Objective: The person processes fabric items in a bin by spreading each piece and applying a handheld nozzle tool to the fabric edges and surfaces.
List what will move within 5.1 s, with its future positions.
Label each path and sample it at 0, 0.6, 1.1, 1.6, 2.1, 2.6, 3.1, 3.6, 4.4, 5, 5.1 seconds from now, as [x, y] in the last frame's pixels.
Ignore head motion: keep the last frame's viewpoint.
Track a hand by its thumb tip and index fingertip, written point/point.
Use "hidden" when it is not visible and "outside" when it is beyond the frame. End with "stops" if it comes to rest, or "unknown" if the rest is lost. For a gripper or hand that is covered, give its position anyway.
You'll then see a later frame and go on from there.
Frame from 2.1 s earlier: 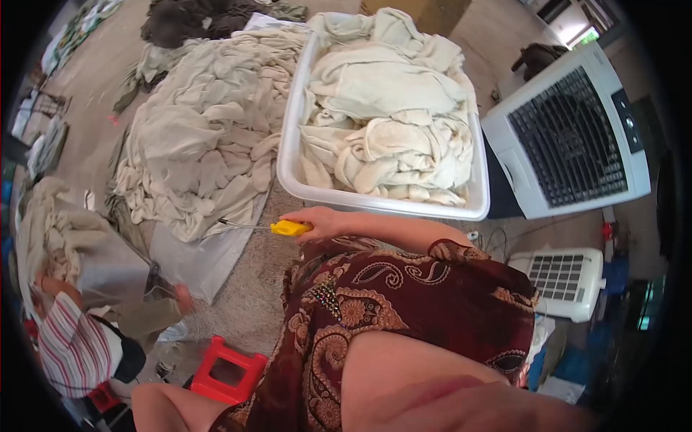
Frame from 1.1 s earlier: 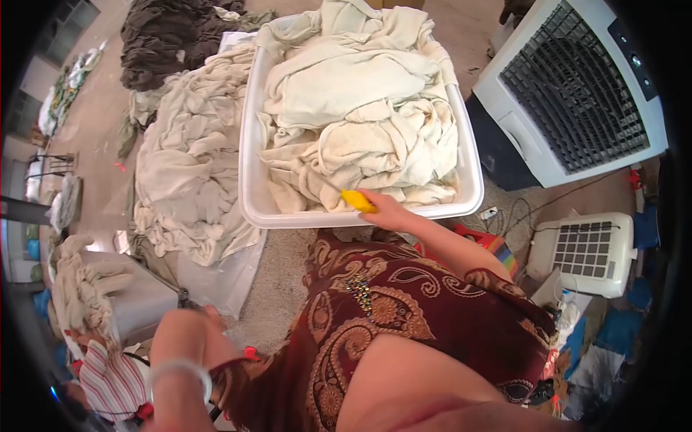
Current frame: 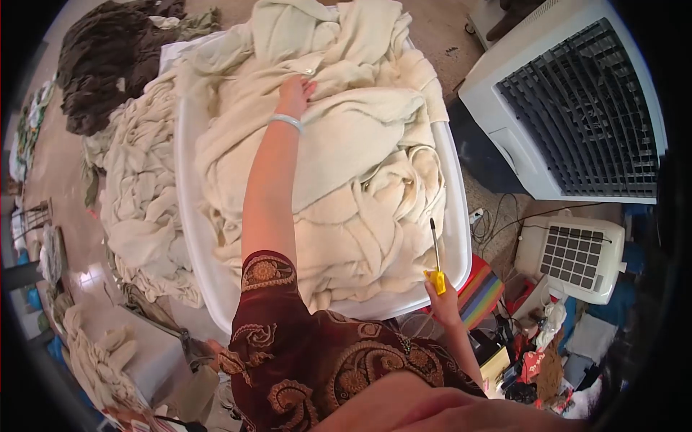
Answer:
yellow air blow gun with metal nozzle: [438, 279] [435, 270] [439, 274] [440, 277] [442, 280] [463, 277] [460, 283] [416, 297] [371, 311] [361, 305] [377, 304]
cream knit buttoned cardigan: [319, 49] [320, 50] [322, 51] [303, 134] [286, 238] [307, 212] [304, 169] [319, 172] [315, 190] stops
left hand: [298, 71]/[302, 74] [306, 74]/[307, 75] [238, 74]/[238, 73] unknown

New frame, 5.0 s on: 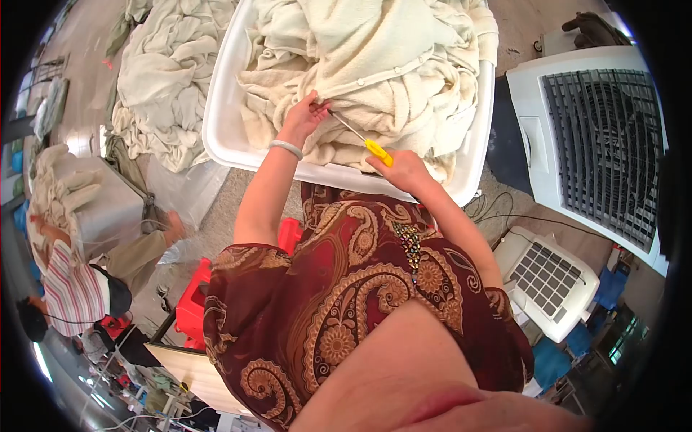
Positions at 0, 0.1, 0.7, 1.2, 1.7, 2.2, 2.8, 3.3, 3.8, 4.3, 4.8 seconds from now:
yellow air blow gun with metal nozzle: [376, 150] [393, 156] [423, 145] [409, 136] [396, 131] [395, 142] [405, 156] [401, 146] [398, 128] [393, 126] [398, 138]
cream knit buttoned cardigan: [362, 41] [365, 38] [376, 33] [372, 33] [370, 33] [365, 34] [349, 37] [351, 29] [352, 31] [350, 31] [355, 28]
left hand: [313, 90]/[320, 93] [314, 85]/[326, 89] [358, 73]/[362, 77] [350, 73]/[357, 75] [346, 76]/[352, 77] [341, 79]/[348, 81] [299, 90]/[310, 91] [339, 62]/[338, 66] [338, 64]/[339, 66] [333, 64]/[335, 65] [330, 64]/[335, 68]
right hand: [370, 158]/[388, 168] [385, 163]/[398, 170] [416, 153]/[423, 164] [402, 145]/[416, 162] [389, 139]/[404, 156] [387, 151]/[402, 165] [398, 165]/[405, 173] [393, 154]/[401, 164] [389, 137]/[403, 151] [384, 136]/[401, 152] [390, 147]/[404, 160]

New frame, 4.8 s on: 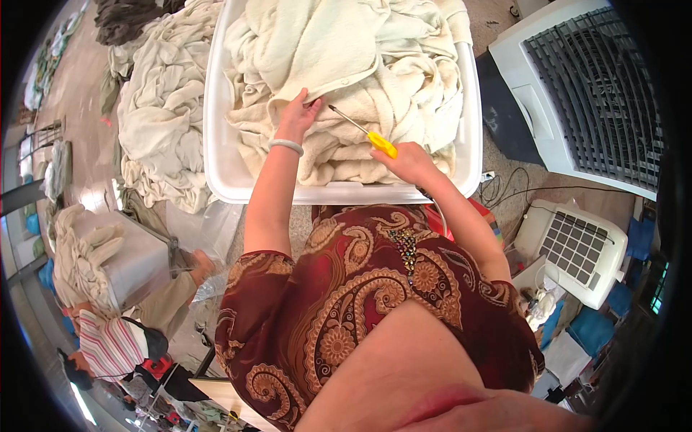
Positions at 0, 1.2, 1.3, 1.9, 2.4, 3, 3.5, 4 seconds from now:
yellow air blow gun with metal nozzle: [379, 143] [397, 134] [401, 136] [419, 132] [406, 141] [388, 148] [388, 149] [389, 155]
cream knit buttoned cardigan: [319, 45] [319, 44] [322, 40] [295, 55] [299, 68] stops
left hand: [304, 87]/[310, 89] [337, 76]/[346, 77] [336, 73]/[343, 73] [267, 130]/[280, 112] [321, 110]/[326, 110] stops
right hand: [373, 154]/[391, 162] [390, 144]/[408, 156] [394, 145]/[410, 157] [408, 142]/[419, 156] [397, 152]/[409, 160] [383, 160]/[400, 166] [382, 162]/[403, 171] [384, 168]/[404, 175]

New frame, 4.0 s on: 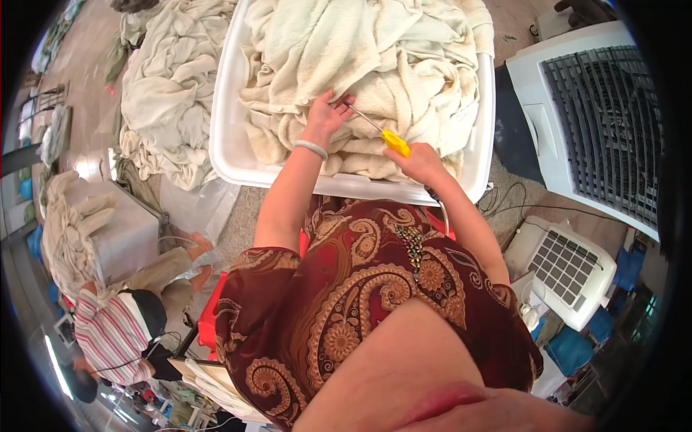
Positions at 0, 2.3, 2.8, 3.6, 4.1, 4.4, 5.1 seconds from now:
yellow air blow gun with metal nozzle: [394, 141] [514, 158] [509, 159] [501, 161] [492, 174] stops
cream knit buttoned cardigan: [322, 49] [342, 14] [378, 49] [397, 70] [389, 68] [393, 73] [404, 88]
right hand: [388, 152]/[405, 163] [506, 162]/[500, 176] unknown

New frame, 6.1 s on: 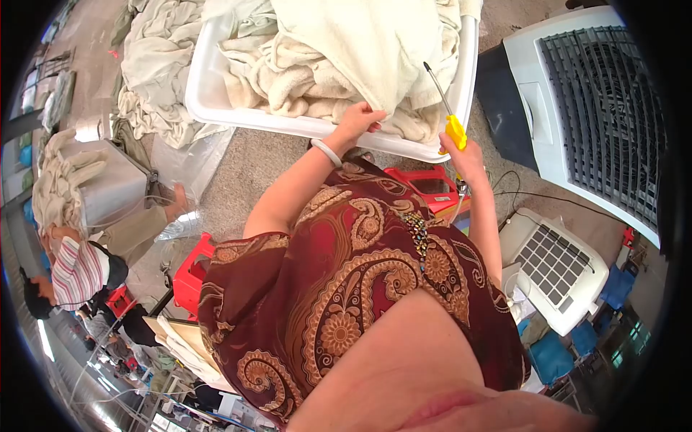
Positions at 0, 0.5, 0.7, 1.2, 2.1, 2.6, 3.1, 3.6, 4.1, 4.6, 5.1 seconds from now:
yellow air blow gun with metal nozzle: [455, 130] [438, 136] [421, 132] [406, 120] [407, 119] [416, 132] [398, 101] [376, 79] [376, 75] [406, 80] [390, 77]
cream knit buttoned cardigan: [368, 45] [375, 46] [377, 45] [373, 46] [375, 43] [375, 41] [373, 37] [360, 27] [359, 24] [361, 24] [366, 26]
left hand: [385, 114]/[382, 113] [346, 75]/[354, 77] [331, 70]/[339, 73] [340, 76]/[342, 78] [342, 79]/[345, 81] [334, 80]/[338, 82] [324, 50]/[326, 54] [316, 50]/[322, 53] [315, 52]/[321, 57] [348, 74]/[351, 77] [316, 43]/[321, 51]
right hand: [442, 135]/[444, 148] [428, 144]/[436, 148] [413, 142]/[423, 143] [400, 132]/[421, 139] [402, 132]/[429, 141] [410, 145]/[431, 152] [391, 112]/[416, 122] [369, 91]/[404, 101] [371, 87]/[405, 96] [396, 91]/[421, 101] [383, 88]/[410, 97]

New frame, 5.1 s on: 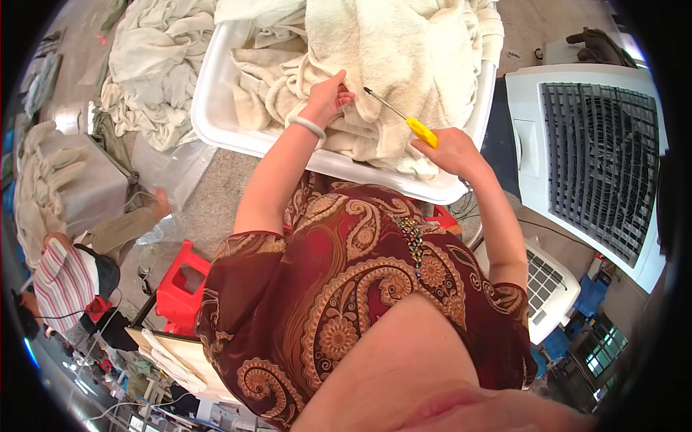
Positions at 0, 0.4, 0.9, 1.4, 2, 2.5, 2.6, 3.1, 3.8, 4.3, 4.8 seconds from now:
yellow air blow gun with metal nozzle: [421, 131] [403, 114] [400, 107] [406, 115] [418, 117] [407, 120] [414, 125] [406, 122] [407, 117] [412, 127] [528, 145]
cream knit buttoned cardigan: [395, 65] [391, 61] [388, 56] [393, 57] [401, 60] [402, 58] [408, 57] [404, 57] [404, 52] [408, 60] [454, 74]
left hand: [342, 74]/[345, 82] [334, 71]/[341, 74] [334, 76]/[340, 79] [338, 78]/[342, 83] [359, 101]/[361, 108] [335, 74]/[337, 82] [334, 74]/[336, 81] [329, 72]/[335, 73] [331, 81]/[334, 82] [332, 86]/[334, 87] [475, 116]/[450, 81]
right hand: [415, 142]/[434, 151] [403, 129]/[427, 136] [401, 123]/[428, 129] [410, 133]/[434, 139] [417, 132]/[438, 139] [407, 134]/[428, 143] [413, 139]/[434, 148] [406, 137]/[431, 143] [409, 134]/[434, 137] [414, 144]/[437, 149] [515, 150]/[513, 162]

